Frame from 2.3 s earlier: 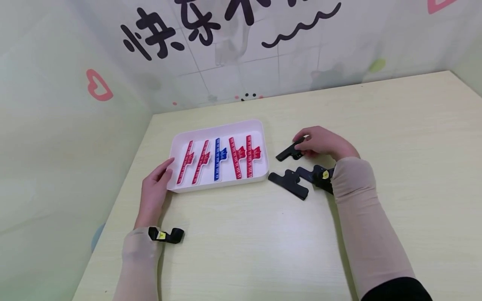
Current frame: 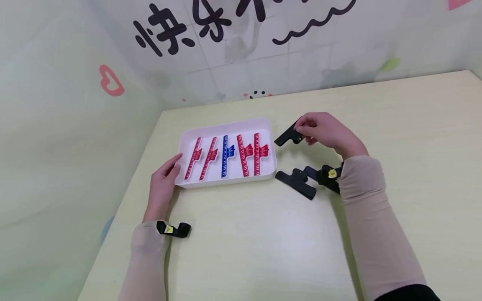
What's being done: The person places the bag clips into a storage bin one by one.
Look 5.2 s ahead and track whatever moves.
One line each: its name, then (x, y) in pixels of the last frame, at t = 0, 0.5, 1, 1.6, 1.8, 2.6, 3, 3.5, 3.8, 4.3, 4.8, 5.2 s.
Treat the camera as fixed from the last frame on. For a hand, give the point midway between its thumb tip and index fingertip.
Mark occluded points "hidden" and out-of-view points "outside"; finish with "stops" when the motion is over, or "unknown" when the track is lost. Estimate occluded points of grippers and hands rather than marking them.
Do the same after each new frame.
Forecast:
small black bag clip: (289, 134) (282, 132) (277, 135) (275, 133) (272, 135) (256, 132) (249, 132) (239, 132) (241, 134) (245, 134) stops
right hand: (289, 130) (281, 129) (276, 132) (274, 130) (270, 132) (255, 129) (248, 129) (237, 130) (239, 130) (239, 135) stops

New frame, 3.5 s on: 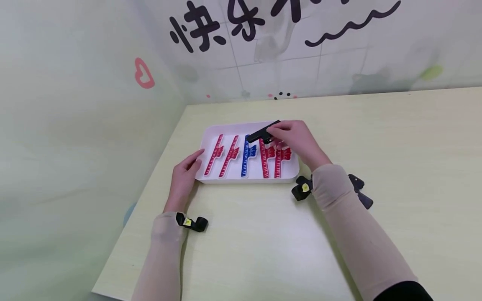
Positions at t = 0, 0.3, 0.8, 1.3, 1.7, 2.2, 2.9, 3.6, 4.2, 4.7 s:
right hand: (262, 130) (264, 130) (263, 136) (263, 138) (263, 139) (265, 139) (264, 133) (268, 138) (286, 159) (316, 159)

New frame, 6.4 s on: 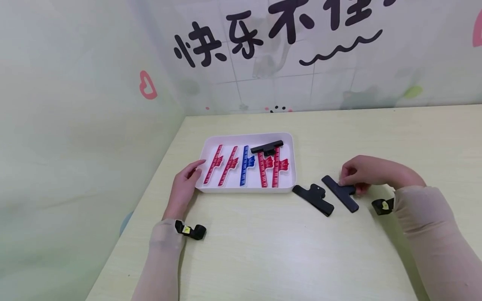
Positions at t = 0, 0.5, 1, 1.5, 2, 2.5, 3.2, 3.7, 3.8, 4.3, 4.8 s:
dark gray bag clip: (341, 192) (338, 186) (330, 178) (325, 172) (313, 163) (291, 159) (277, 152) (273, 158) (273, 159) (267, 175) (268, 182)
right hand: (335, 185) (332, 178) (326, 171) (319, 165) (306, 155) (285, 149) (271, 141) (265, 148) (265, 150) (258, 167) (257, 175)

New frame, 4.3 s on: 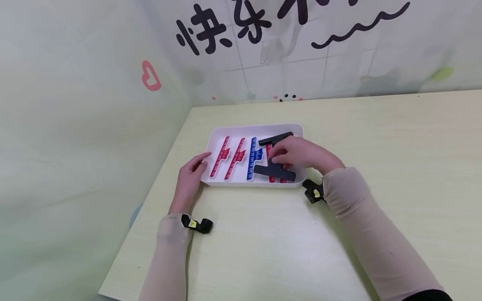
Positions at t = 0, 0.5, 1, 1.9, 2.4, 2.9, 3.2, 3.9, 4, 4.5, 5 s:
right hand: (266, 162) (264, 170) (263, 168) (266, 163) (272, 158) (284, 156) (295, 157) (304, 169) (305, 171) (314, 181) (318, 181)

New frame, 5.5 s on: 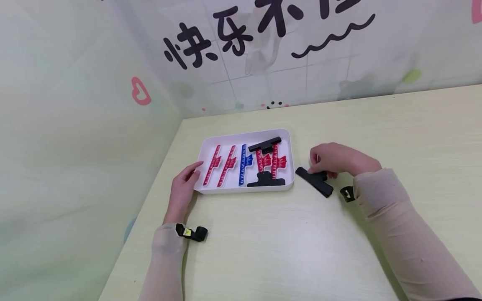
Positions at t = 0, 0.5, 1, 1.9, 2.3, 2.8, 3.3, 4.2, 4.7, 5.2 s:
large black bag clip: (315, 181) (312, 174) (312, 175) (310, 169) (308, 163) (306, 161) (304, 158) (299, 159) (296, 156) (290, 153)
right hand: (307, 171) (305, 165) (304, 165) (304, 161) (303, 155) (300, 153) (299, 151) (293, 152) (291, 148) (286, 143)

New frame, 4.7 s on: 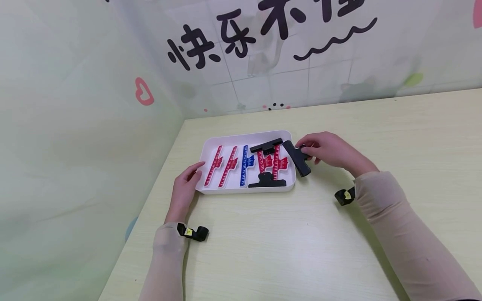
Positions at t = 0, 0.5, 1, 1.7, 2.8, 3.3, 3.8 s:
large black bag clip: (297, 157) (292, 154) (281, 155) (250, 161) (244, 174) stops
right hand: (292, 150) (287, 145) (277, 144) (247, 151) (239, 164) stops

